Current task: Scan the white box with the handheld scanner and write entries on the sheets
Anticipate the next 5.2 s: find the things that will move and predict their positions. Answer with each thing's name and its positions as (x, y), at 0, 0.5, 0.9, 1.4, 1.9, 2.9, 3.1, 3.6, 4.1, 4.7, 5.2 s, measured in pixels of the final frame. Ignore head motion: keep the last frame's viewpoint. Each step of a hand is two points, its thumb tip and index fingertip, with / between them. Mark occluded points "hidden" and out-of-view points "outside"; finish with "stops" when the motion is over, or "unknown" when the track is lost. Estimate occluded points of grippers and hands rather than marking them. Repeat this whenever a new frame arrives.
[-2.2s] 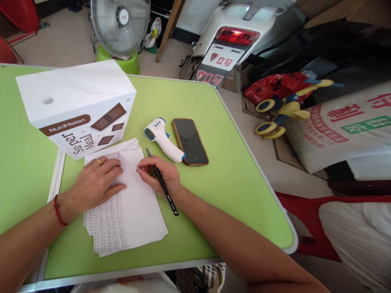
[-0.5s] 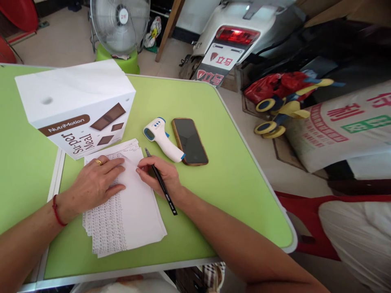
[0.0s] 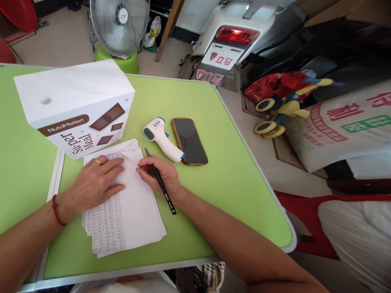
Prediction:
black pen: (161, 183) (162, 185) (179, 170) (174, 160) (170, 161) (168, 161) (168, 161) (168, 161) (168, 161) (170, 161) (175, 161)
left hand: (123, 184)/(124, 170) (122, 183)/(121, 174) (124, 188)/(118, 178) (128, 196)/(129, 173) stops
right hand: (139, 168)/(139, 168) (137, 172)/(137, 171) (154, 157)/(152, 154) (146, 158)/(145, 158) (144, 160)/(142, 160) (144, 160)/(141, 160) (144, 160)/(141, 160) (144, 160)/(141, 160) (144, 160)/(141, 160) (146, 161)/(144, 161) (150, 160)/(148, 162)

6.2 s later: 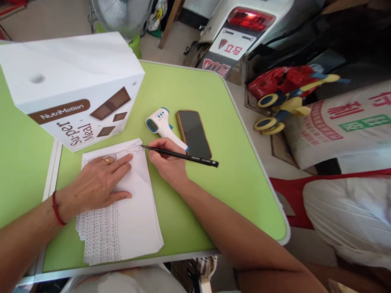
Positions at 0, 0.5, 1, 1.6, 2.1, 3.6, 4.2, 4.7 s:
right hand: (151, 152)/(150, 149) (149, 154)/(152, 159) (148, 157)/(150, 162) stops

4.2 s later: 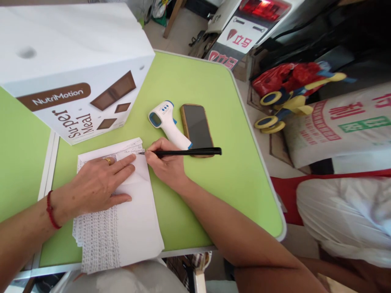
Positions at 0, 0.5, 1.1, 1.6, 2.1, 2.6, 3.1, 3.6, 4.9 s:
black pen: (181, 152) (181, 152) (183, 152) (185, 152) (183, 151) (184, 151) (190, 150) (185, 151) (192, 148)
right hand: (148, 153)/(151, 158) (148, 153)/(151, 158) (149, 153)/(151, 158) (150, 153)/(153, 157) (149, 153)/(152, 157) (150, 152)/(153, 157) (154, 150)/(158, 155) (151, 152)/(153, 156) (155, 148)/(158, 154)

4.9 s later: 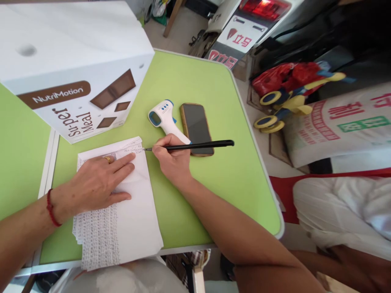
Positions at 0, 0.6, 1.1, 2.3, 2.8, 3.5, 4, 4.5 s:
black pen: (191, 146) (168, 165) (161, 164) (165, 171) stops
white NutriMotion box: (75, 69) (75, 69) (75, 69) (27, 52) (115, 130) (113, 126) stops
white and blue handheld scanner: (167, 122) (167, 122) (167, 122) (166, 116) hidden (144, 203) (145, 207) (146, 215)
stack of paper sheets: (119, 203) (119, 203) (118, 201) (115, 188) stops
left hand: (126, 192)/(128, 171) (122, 191)/(120, 167) (125, 190)/(122, 176) (54, 114)/(16, 82) (95, 151)/(83, 124) stops
right hand: (155, 147)/(157, 153) (160, 145)/(148, 140) (159, 146)/(146, 138) (157, 137)/(163, 121) (187, 178)/(170, 152) (129, 204)/(127, 195) (127, 205)/(127, 201) (128, 208)/(125, 203)

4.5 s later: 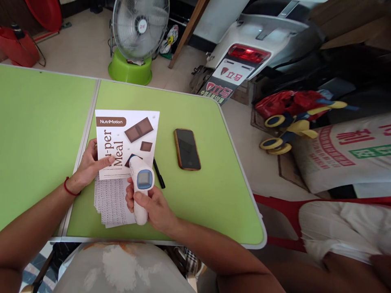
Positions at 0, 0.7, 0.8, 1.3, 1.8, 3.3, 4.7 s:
black pen: (158, 174) (158, 174) (158, 174) (158, 174) (161, 184) (160, 152) (158, 151)
white NutriMotion box: (127, 142) (105, 119) (104, 120) (109, 119) stops
white and blue handheld scanner: (142, 185) (163, 141) (163, 142) (160, 143) stops
stack of paper sheets: (119, 197) (119, 197) (119, 197) (119, 197) (119, 197) (124, 185) (125, 184)
left hand: (114, 158)/(106, 141) (100, 146)/(85, 121) (100, 145)/(85, 121) (96, 147)/(74, 133) (128, 177)/(129, 173) (126, 180)/(130, 167) (126, 180)/(129, 169)
right hand: (134, 194)/(132, 194) (162, 154)/(169, 143) (164, 153)/(170, 145) (157, 157)/(160, 155) (161, 159)/(153, 152) (142, 152)/(143, 152) (143, 153)/(143, 155)

